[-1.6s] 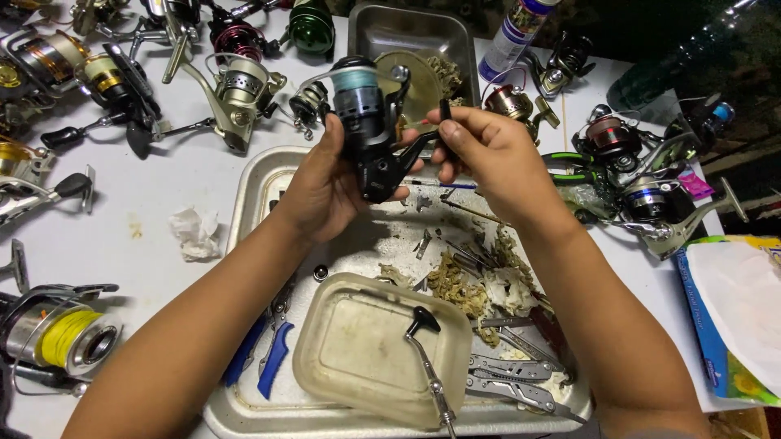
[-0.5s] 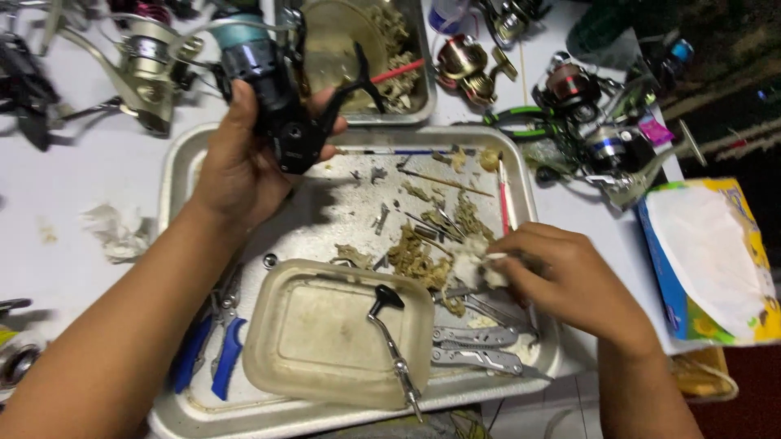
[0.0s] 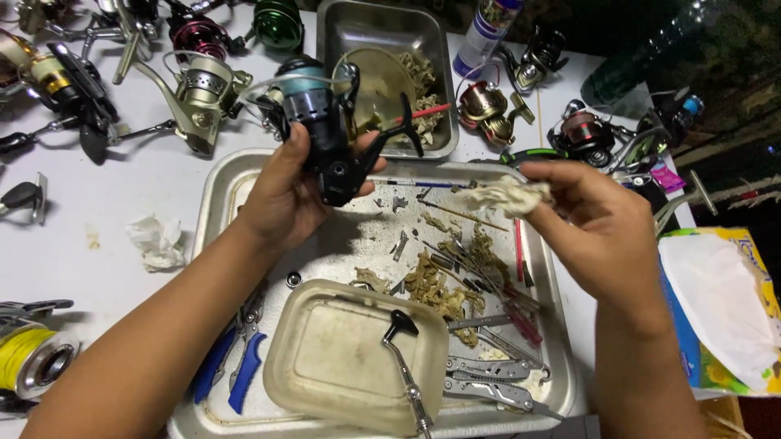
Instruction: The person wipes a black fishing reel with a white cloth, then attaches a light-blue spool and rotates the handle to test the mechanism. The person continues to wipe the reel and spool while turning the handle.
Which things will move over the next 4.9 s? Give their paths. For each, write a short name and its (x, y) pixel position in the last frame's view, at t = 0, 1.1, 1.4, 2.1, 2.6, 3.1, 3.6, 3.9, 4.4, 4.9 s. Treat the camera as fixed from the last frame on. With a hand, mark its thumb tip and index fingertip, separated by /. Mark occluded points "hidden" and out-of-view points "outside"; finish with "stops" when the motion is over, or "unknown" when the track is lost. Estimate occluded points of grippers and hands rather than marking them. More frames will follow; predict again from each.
black spinning reel with light-blue line: (320, 128) (339, 140) (343, 140) (367, 151) (364, 149) (375, 154) (378, 155) (377, 149) (384, 148) (384, 146)
crumpled stained white cloth: (506, 195) (387, 169) (395, 166) (401, 161) (393, 154) (398, 165) (402, 176) (401, 161) (404, 159) (393, 158)
left hand: (301, 129)/(348, 116) (332, 134)/(366, 136) (338, 140)/(370, 136) (386, 183)/(383, 156) (387, 185)/(372, 149) (396, 192)/(382, 150) (384, 196)/(380, 160) (369, 183)/(377, 173) (370, 174)/(390, 172) (368, 171)/(385, 182)
right hand: (521, 203)/(522, 167) (384, 183)/(376, 187) (389, 184)/(381, 185) (406, 169)/(398, 157) (400, 173)/(387, 163) (405, 178)/(396, 177) (411, 185)/(400, 175) (405, 179)/(393, 170) (416, 181)/(392, 167) (406, 180)/(374, 174)

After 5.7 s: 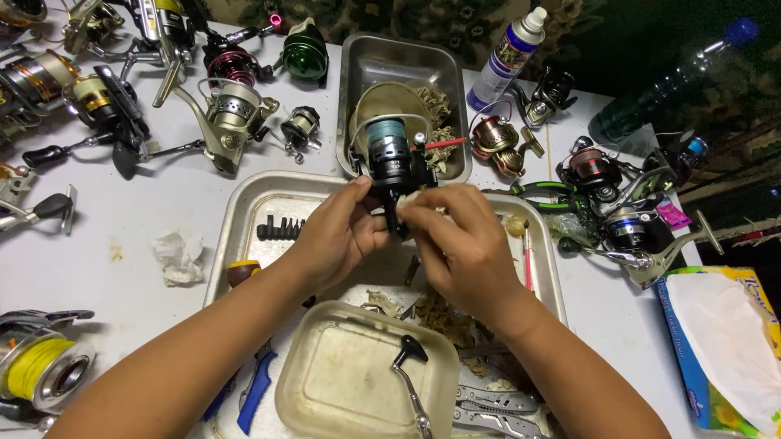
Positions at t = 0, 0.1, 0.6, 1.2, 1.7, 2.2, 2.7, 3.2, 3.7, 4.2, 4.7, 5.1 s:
black spinning reel with light-blue line: (392, 166) (390, 163) (381, 145) (413, 149) (408, 151) (401, 145) (396, 144) (394, 141) (390, 141) (394, 139) (394, 141) (400, 143)
crumpled stained white cloth: (410, 200) (403, 215) (401, 201) (476, 180) (467, 174) (448, 163) (446, 162) (443, 165) (445, 164) (439, 166) (438, 171) (442, 174)
left hand: (368, 179)/(400, 182) (365, 179)/(391, 181) (363, 181)/(384, 186) (411, 212)/(400, 160) (402, 208)/(392, 176) (389, 200)/(378, 181) (387, 200)/(368, 182) (385, 196)/(362, 178) (389, 199)/(364, 182) (381, 193)/(367, 185) (378, 191)/(370, 184) (383, 195)/(375, 189)
right hand: (417, 216)/(398, 212) (413, 226)/(396, 225) (388, 226)/(390, 204) (460, 204)/(471, 173) (455, 195)/(467, 169) (438, 197)/(435, 180) (429, 201)/(419, 201) (431, 191)/(425, 189) (425, 188)/(418, 193) (418, 193)/(408, 199) (411, 195)/(410, 198) (410, 200)/(416, 202)

